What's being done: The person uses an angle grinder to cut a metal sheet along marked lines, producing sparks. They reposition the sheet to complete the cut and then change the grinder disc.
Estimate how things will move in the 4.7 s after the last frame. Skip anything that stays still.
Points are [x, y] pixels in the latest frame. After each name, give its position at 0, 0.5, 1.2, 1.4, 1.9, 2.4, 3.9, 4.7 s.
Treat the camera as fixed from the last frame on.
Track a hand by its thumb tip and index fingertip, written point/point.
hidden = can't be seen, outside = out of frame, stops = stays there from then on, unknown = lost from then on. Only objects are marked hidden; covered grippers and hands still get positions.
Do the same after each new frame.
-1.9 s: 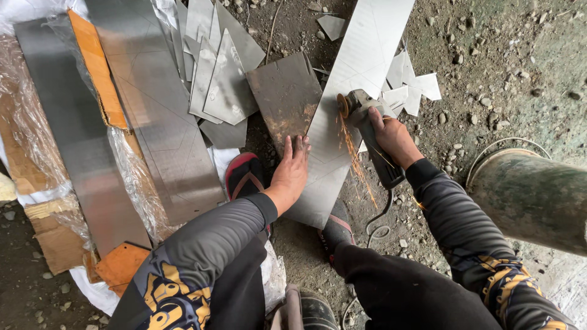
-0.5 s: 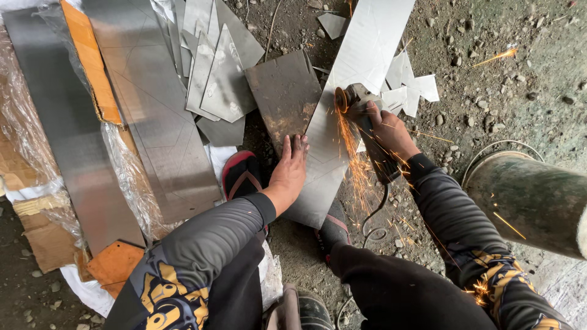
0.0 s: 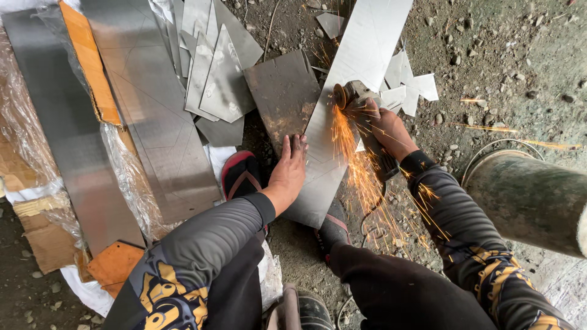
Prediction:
corded angle grinder: [371, 127] [370, 128] [370, 125] [370, 122] [370, 121] [369, 121] [367, 118] [367, 115]
right hand: [369, 101]/[373, 119] [369, 100]/[375, 120] [371, 98]/[375, 119] [371, 95]/[373, 114] [369, 93]/[373, 112] [369, 92]/[374, 115] [367, 90]/[373, 109] [365, 86]/[371, 113]

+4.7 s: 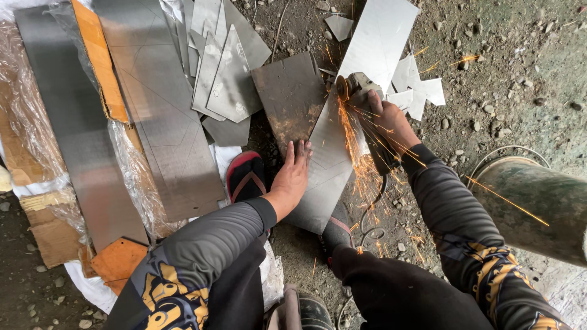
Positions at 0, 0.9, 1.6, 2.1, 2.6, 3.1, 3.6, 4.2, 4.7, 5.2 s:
corded angle grinder: [372, 121] [371, 121] [370, 119] [369, 118] [366, 121] [403, 157] [401, 170] [382, 188] [375, 176] [364, 151]
pointed steel sheet piece: [324, 173] [324, 174] [323, 174] [323, 174] [322, 174] [324, 167] [315, 160] [285, 139] [252, 146] [246, 156]
left hand: [297, 176]/[310, 151] [298, 177]/[310, 152] [297, 178]/[310, 153] [298, 177]/[311, 153] [299, 177]/[310, 152] [306, 178]/[286, 149] [293, 167]/[285, 176] [261, 130]/[260, 129] [230, 123]/[229, 121] [229, 130]/[228, 129]
right hand: [372, 92]/[376, 118] [370, 93]/[376, 114] [373, 91]/[376, 115] [371, 91]/[375, 112] [370, 91]/[370, 113] [419, 135]/[401, 144] [429, 153]/[396, 157] [409, 174]/[374, 182] [393, 155]/[372, 167] [373, 133]/[368, 146]

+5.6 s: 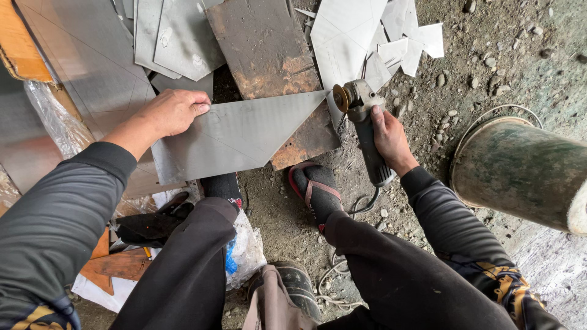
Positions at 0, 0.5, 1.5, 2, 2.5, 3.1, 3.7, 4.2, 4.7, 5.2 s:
corded angle grinder: [366, 129] [364, 128] [364, 128] [365, 127] [365, 126] [366, 123] [370, 120] [392, 139] [386, 156] [383, 161]
pointed steel sheet piece: [229, 136] [230, 136] [231, 137] [231, 139] [233, 139] [237, 138] [243, 135] [268, 105] [292, 103] [307, 89]
left hand: [207, 107]/[207, 105] [208, 107]/[207, 107] [208, 111]/[207, 110] [209, 111]/[208, 111] [211, 113]/[209, 113] [213, 112]/[211, 115] [217, 107]/[215, 109] [248, 75]/[238, 78] [276, 68]/[271, 68] [274, 95]/[255, 41]
right hand: [376, 108]/[369, 122] [375, 108]/[371, 124] [374, 107]/[373, 125] [374, 105]/[369, 117] [372, 104]/[368, 115] [374, 102]/[368, 113] [378, 100]/[373, 110] [408, 121]/[393, 132] [405, 139]/[389, 143] [397, 147]/[387, 149]

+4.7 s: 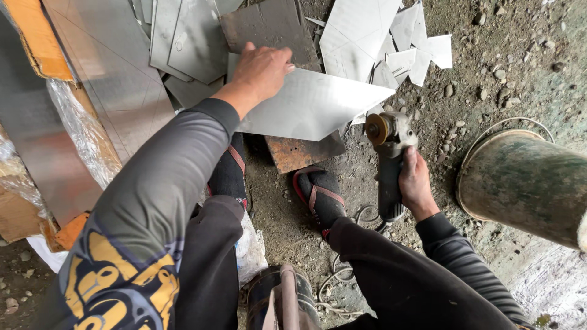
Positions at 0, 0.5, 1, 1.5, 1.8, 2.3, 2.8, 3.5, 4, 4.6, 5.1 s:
corded angle grinder: [390, 163] [386, 169] [384, 170] [378, 165] [378, 164] [377, 164] [379, 163] [380, 161] [378, 158] stops
pointed steel sheet piece: [303, 103] [319, 91] [324, 88] [320, 91] [318, 90] [317, 89] [319, 89] [318, 89] [317, 89] [322, 88] [323, 87]
left hand: [290, 66]/[285, 66] [286, 93]/[273, 38] [278, 101]/[257, 46] [280, 105]/[263, 46] [282, 110]/[260, 48] [281, 105]/[264, 47] [281, 104]/[265, 46] [282, 104]/[264, 48] [267, 91]/[263, 45] [285, 90]/[313, 64] [291, 84]/[308, 56]
right hand: [411, 148]/[394, 151] [403, 155]/[392, 157] [396, 155]/[388, 156] [385, 150]/[382, 147] [383, 148]/[383, 148] [385, 148]/[384, 146] [385, 147]/[386, 151] [384, 147]/[386, 150] [384, 143]/[386, 152] [384, 141]/[389, 154] [382, 139]/[385, 144]

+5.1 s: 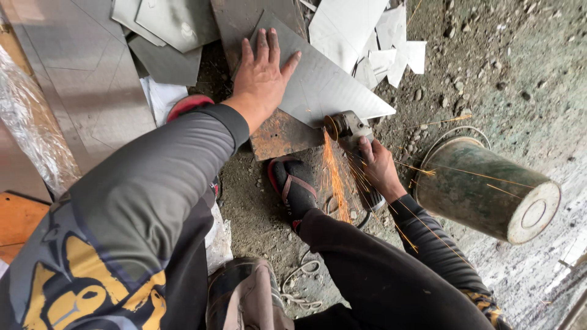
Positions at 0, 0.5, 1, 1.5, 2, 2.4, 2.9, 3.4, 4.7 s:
corded angle grinder: [357, 155] [358, 154] [358, 149] [357, 144] [357, 139] [355, 139] [358, 131] [356, 128] [362, 157]
left hand: [277, 73]/[297, 46] [278, 71]/[274, 45] [277, 70]/[273, 45] [277, 71]/[273, 42] [277, 69]/[274, 43] [278, 71]/[277, 43] [279, 70]/[276, 37] [276, 71]/[275, 43] [277, 71]/[272, 47]
right hand: [363, 138]/[362, 143] [364, 138]/[362, 144] [363, 132]/[361, 139] [364, 129]/[366, 146] [364, 123]/[360, 131] [365, 123]/[360, 123] [366, 118]/[364, 126] [363, 113]/[361, 127] [368, 139]/[367, 149]

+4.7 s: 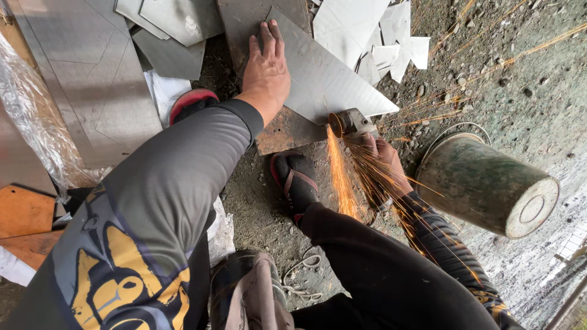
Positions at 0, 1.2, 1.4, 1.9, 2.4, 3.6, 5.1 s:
corded angle grinder: [362, 153] [362, 153] [360, 150] [359, 147] [360, 149] [357, 143] [354, 139]
right hand: [368, 134]/[367, 144] [366, 135]/[368, 145] [366, 132]/[365, 138] [365, 129]/[361, 139] [364, 130]/[369, 145] [362, 126]/[365, 139] [359, 120]/[361, 132]

